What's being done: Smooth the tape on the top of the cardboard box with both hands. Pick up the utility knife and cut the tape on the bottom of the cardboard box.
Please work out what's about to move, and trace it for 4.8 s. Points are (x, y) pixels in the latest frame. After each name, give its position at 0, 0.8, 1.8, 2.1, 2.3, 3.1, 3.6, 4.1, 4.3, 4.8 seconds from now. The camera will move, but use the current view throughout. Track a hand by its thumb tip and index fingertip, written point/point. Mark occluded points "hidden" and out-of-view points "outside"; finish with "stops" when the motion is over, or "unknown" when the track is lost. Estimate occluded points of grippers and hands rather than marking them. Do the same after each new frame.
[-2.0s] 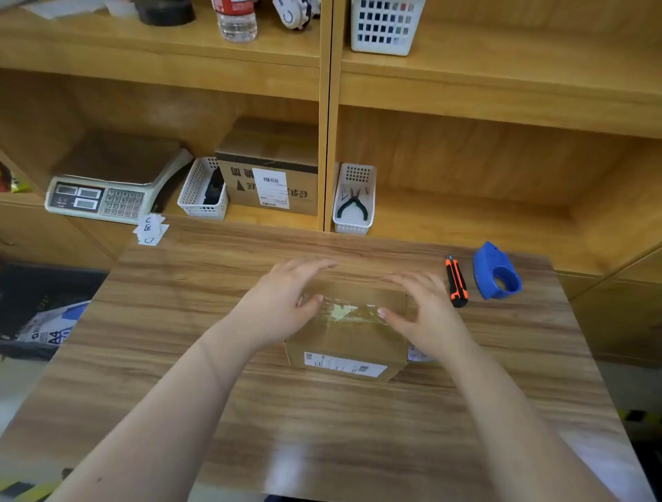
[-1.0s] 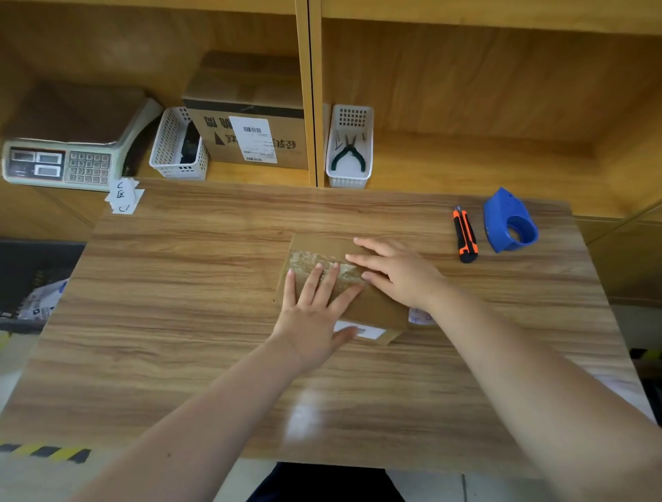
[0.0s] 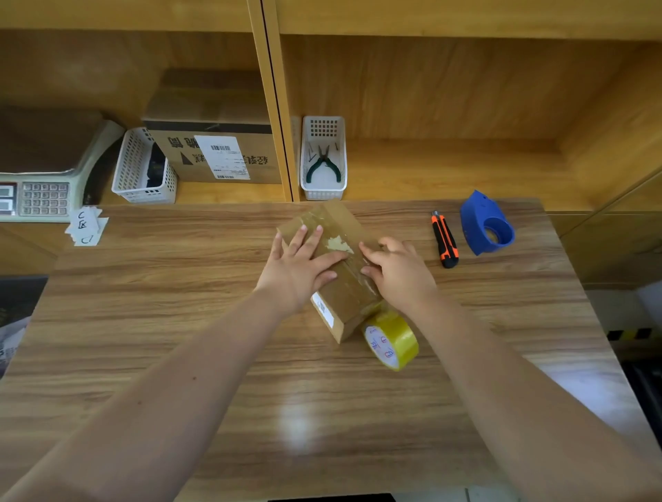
small taped cardboard box: (336, 269) (334, 264) (337, 257) (338, 256) (346, 246) stops
yellow tape roll: (391, 342) (344, 351) (346, 352) (346, 352) (346, 352) (350, 357) (359, 344) (360, 327) stops
orange and black utility knife: (445, 239) (445, 239) (445, 239) (445, 239) (445, 239) (445, 235) (444, 235) (440, 241) (441, 246) (417, 257)
left hand: (333, 269)/(344, 247) (309, 263)/(318, 239) (341, 283)/(330, 253) (337, 290)/(308, 260) (329, 301)/(291, 304) (358, 343)/(337, 344) (367, 328)/(363, 335) (369, 307)/(364, 315) (369, 305)/(366, 312) (360, 317)/(360, 318)
right hand: (364, 266)/(361, 243) (349, 282)/(362, 252) (378, 270)/(393, 246) (404, 261)/(418, 245) (418, 259)/(432, 245) (442, 256)/(450, 241) (443, 251)/(458, 247) (436, 259)/(451, 254) (436, 256)/(439, 254) (424, 272)/(416, 263)

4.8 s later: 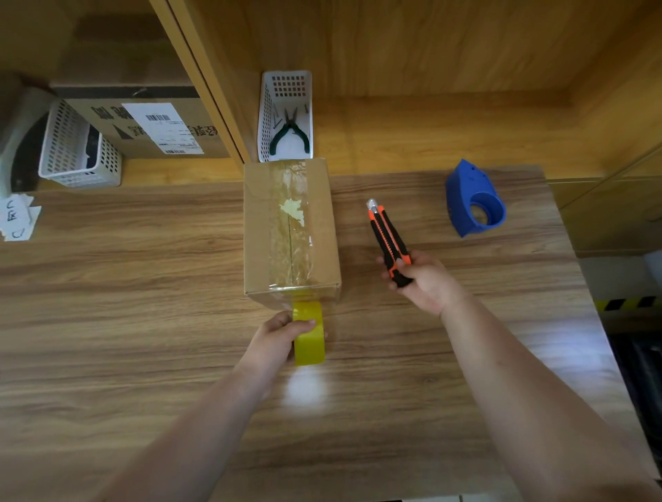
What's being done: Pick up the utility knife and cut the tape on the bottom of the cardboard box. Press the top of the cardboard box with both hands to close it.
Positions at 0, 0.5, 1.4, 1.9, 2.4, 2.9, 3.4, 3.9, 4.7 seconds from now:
yellow tape roll: (308, 335) (304, 340) (299, 364) (298, 369) (293, 374) (258, 372) (264, 372) (260, 377) (255, 386)
orange and black utility knife: (390, 243) (396, 269) (378, 299) (362, 321) (367, 323) (361, 365) (351, 370) (353, 370) (342, 393)
left hand: (313, 324)/(316, 323) (310, 352)/(311, 333) (306, 355)/(310, 345) (306, 355)/(307, 347) (303, 362)/(304, 351) (275, 391)/(279, 371) (253, 409)/(279, 375) (274, 393)/(274, 368) (294, 305)/(281, 243)
right hand: (394, 264)/(385, 253) (403, 264)/(394, 277) (380, 302)/(417, 316) (367, 325)/(410, 318) (374, 325)/(414, 321) (368, 369)/(381, 363) (361, 372)/(373, 373) (367, 371)/(375, 361) (298, 294)/(309, 245)

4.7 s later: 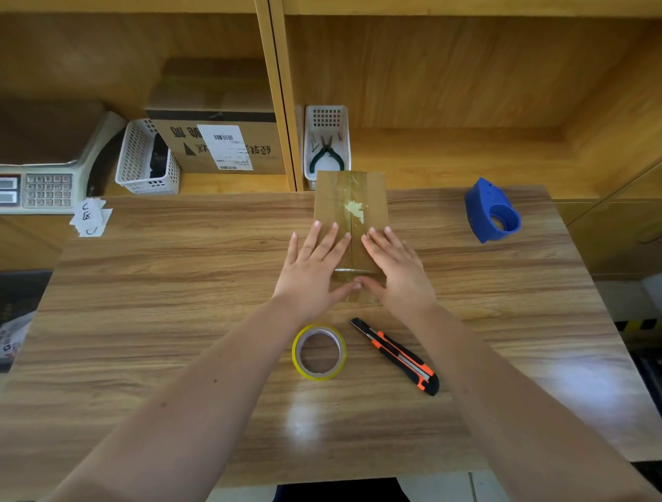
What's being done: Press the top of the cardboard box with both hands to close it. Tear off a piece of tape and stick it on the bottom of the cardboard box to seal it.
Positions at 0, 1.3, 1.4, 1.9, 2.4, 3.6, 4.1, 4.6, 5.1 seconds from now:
yellow tape roll: (319, 352) (319, 352) (319, 352) (319, 352) (319, 352) (347, 339) (348, 344) (348, 349) (358, 357)
left hand: (359, 280)/(344, 232) (345, 279)/(344, 231) (346, 281)/(343, 231) (345, 279)/(346, 232) (324, 318)/(324, 284) (351, 354)/(347, 311) (360, 354)/(352, 315) (359, 341)/(347, 321) (349, 311)/(357, 327)
right hand: (358, 274)/(367, 234) (366, 277)/(366, 238) (366, 278)/(366, 237) (373, 278)/(366, 235) (384, 330)/(380, 300) (354, 325)/(353, 325) (357, 317)/(354, 321) (353, 304)/(349, 303) (360, 306)/(357, 288)

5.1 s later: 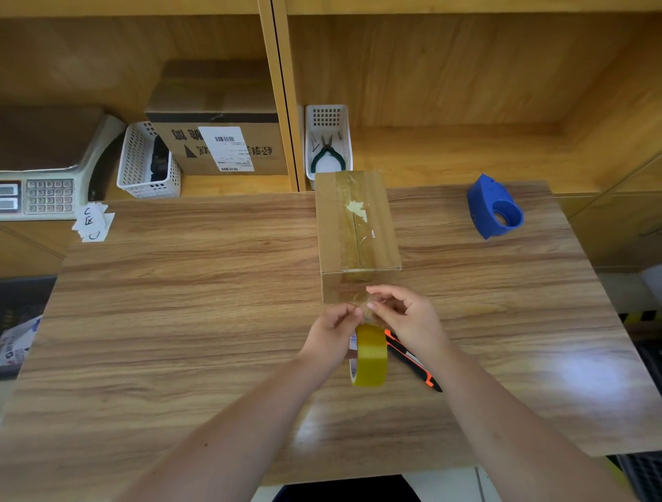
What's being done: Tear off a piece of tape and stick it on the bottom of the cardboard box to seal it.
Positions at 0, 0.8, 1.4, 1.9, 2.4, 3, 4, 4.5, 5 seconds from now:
yellow tape roll: (368, 356) (367, 356) (374, 354) (378, 346) (376, 342) (361, 348) (359, 338) (354, 330) (340, 325)
left hand: (358, 310)/(366, 325) (359, 307)/(364, 325) (364, 318)/(371, 332) (372, 334)/(350, 307) (369, 328)/(366, 330) (373, 338)/(355, 305) (365, 344)/(347, 280) (369, 346)/(335, 297) (355, 358)/(330, 291)
right hand: (369, 305)/(366, 287) (380, 314)/(376, 309) (374, 315)/(372, 306) (377, 318)/(374, 316) (373, 325)/(372, 325) (368, 320)/(365, 319) (374, 328)/(368, 314) (373, 331)/(368, 304) (356, 348)/(359, 306)

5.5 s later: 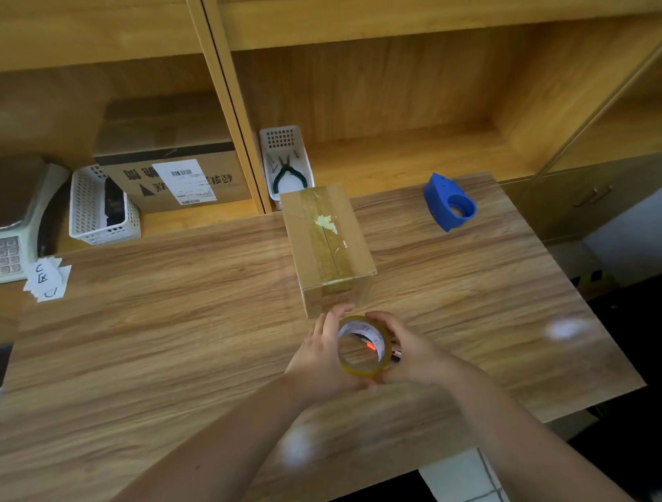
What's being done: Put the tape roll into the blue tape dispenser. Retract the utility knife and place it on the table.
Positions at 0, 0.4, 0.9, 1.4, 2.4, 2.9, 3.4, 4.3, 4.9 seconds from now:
yellow tape roll: (363, 346) (403, 319) (437, 280) (465, 232) (483, 199) (480, 206) (488, 195) stops
orange and black utility knife: (372, 346) (372, 346) (372, 346) (372, 346) (372, 346) (372, 346) (372, 346) (372, 346) (415, 343)
left hand: (385, 391)/(357, 303) (429, 354)/(401, 280) (465, 301)/(436, 240) (489, 239)/(458, 209) (482, 168)/(474, 175) (481, 154)/(476, 173) (477, 175)/(474, 176) (426, 269)/(433, 260) (373, 333)/(375, 322)
right hand: (373, 385)/(365, 317) (418, 354)/(414, 287) (448, 305)/(458, 248) (474, 243)/(494, 197) (484, 196)/(513, 177) (483, 204)/(507, 184) (487, 206)/(495, 190) (450, 280)/(450, 264) (401, 351)/(401, 330)

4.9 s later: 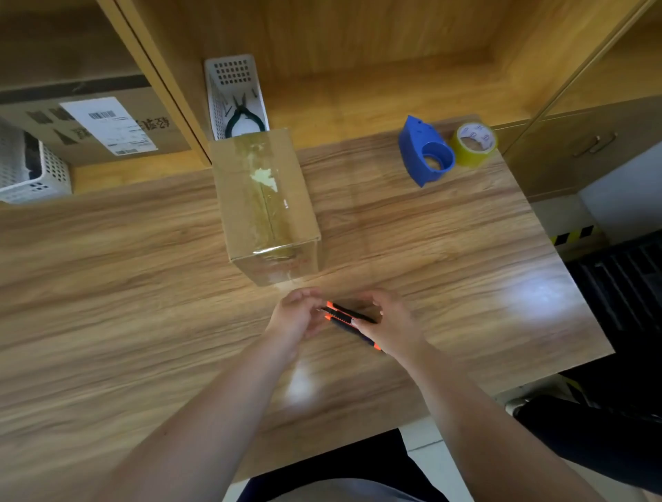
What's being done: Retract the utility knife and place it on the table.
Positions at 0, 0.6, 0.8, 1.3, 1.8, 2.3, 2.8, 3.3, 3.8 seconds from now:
orange and black utility knife: (352, 323) (346, 314) (364, 337) (376, 320) (386, 292) (399, 234) (397, 195) (389, 174) (387, 170)
left hand: (322, 305)/(325, 293) (334, 312)/(341, 311) (347, 312)/(357, 313) (361, 289)/(368, 289) (368, 260)/(375, 259) (383, 208)/(387, 203) (386, 174)/(378, 167) (384, 164)/(378, 154) (380, 167)/(373, 160)
right hand: (353, 322)/(355, 300) (345, 334)/(351, 317) (354, 312)/(358, 328) (371, 301)/(358, 309) (379, 301)/(371, 265) (403, 267)/(406, 253) (404, 226)/(408, 213) (396, 198)/(401, 191) (393, 195)/(394, 184)

